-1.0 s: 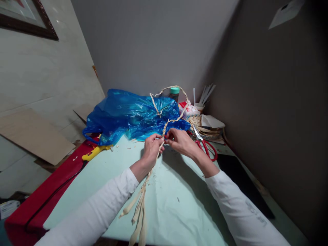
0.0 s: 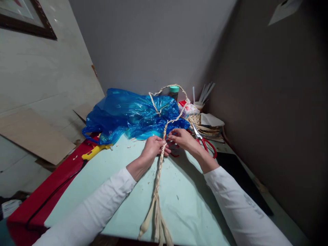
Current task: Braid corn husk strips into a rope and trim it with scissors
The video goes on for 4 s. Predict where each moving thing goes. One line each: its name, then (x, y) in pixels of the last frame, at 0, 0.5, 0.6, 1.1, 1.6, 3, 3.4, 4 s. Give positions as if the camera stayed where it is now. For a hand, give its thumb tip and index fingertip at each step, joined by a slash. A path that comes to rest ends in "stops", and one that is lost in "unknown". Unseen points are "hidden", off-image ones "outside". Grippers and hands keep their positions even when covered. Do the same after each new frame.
braided corn husk rope: (165, 132) (166, 132) (166, 131) (165, 129) (171, 114) (176, 123) (186, 120) (174, 117)
red string: (174, 154) (168, 150) (165, 147) (166, 136) hidden (166, 141) (162, 136) (156, 132)
left hand: (166, 142)/(165, 142) (165, 143)/(164, 140) (164, 143)/(163, 140) (160, 140)/(160, 139) (174, 119)/(172, 119) unknown
right hand: (168, 139)/(165, 140) (166, 140)/(167, 145) (165, 138)/(168, 144) (173, 127)/(179, 130) (164, 139)/(170, 140) (169, 142)/(169, 147) (159, 129)/(158, 133) (168, 124)/(167, 120)

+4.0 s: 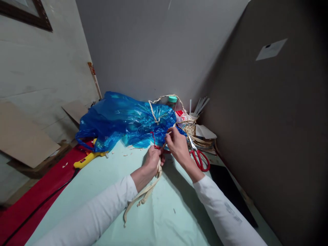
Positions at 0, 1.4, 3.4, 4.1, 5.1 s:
braided corn husk rope: (173, 128) (174, 136) (176, 139) (176, 137) (167, 131)
red string: (155, 141) (157, 142) (164, 147) (164, 146) (157, 144)
left hand: (165, 148)/(162, 149) (166, 151)/(168, 151) (166, 151)/(164, 155) (163, 155)/(165, 153) (164, 143)/(162, 146)
right hand: (167, 135)/(165, 130) (163, 149)/(161, 153) (166, 156)/(166, 161) (162, 151)/(164, 157) (161, 153)/(158, 145)

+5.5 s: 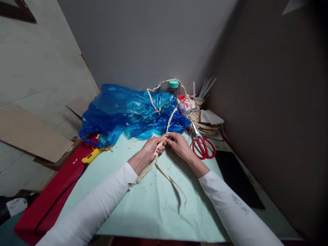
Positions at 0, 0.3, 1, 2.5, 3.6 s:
braided corn husk rope: (170, 120) (177, 123) (172, 122) (173, 120) (174, 119)
red string: (167, 136) (170, 136) (176, 141) (181, 140) (181, 140)
black smartphone: (237, 178) (237, 178) (237, 178) (230, 171) (227, 169)
left hand: (168, 136)/(167, 140) (172, 138)/(168, 144) (173, 142)/(169, 146) (174, 148)/(170, 148) (173, 149)/(170, 147)
right hand: (166, 140)/(164, 142) (173, 140)/(171, 143) (185, 148)/(181, 142) (224, 176)/(239, 168) (220, 176)/(236, 164)

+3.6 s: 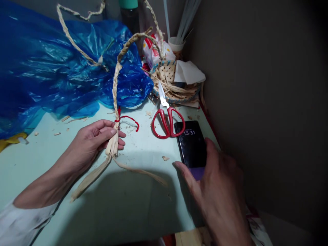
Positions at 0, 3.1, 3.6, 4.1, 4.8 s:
braided corn husk rope: (116, 79) (112, 84) (114, 91) (110, 90) (100, 89)
left hand: (119, 130)/(119, 127) (107, 136)/(103, 127) unknown
right hand: (181, 160)/(205, 141) (109, 140)/(112, 127) (102, 138)/(113, 127) (107, 135)/(113, 127) (113, 130)/(118, 137)

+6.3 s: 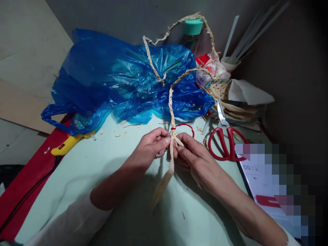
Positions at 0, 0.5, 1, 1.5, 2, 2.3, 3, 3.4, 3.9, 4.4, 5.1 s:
braided corn husk rope: (171, 103) (170, 106) (171, 104) (169, 105) (169, 104) (168, 104) (165, 108) stops
left hand: (176, 139)/(172, 141) (174, 139)/(171, 144) (176, 144)/(171, 145) (174, 147)/(173, 150) (175, 147)/(171, 146) (176, 149)/(176, 146) (169, 150)/(170, 161) (178, 163)/(174, 169) (178, 149)/(174, 149) (172, 147)/(166, 155) (170, 146)/(164, 154)
right hand: (177, 144)/(176, 153) (174, 143)/(180, 157) (178, 144)/(181, 158) (175, 152)/(173, 171) (170, 154)/(171, 161) (173, 143)/(168, 152) (175, 146)/(174, 162) (173, 150)/(172, 160) (172, 149)/(177, 164) (179, 157)/(172, 150) (182, 160)/(171, 150)

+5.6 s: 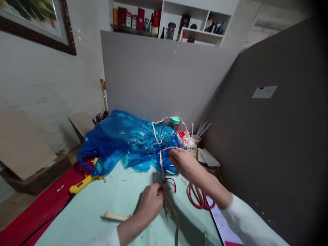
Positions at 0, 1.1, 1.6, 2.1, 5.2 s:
braided corn husk rope: (161, 160) (170, 150) (176, 164) (183, 167) (218, 164)

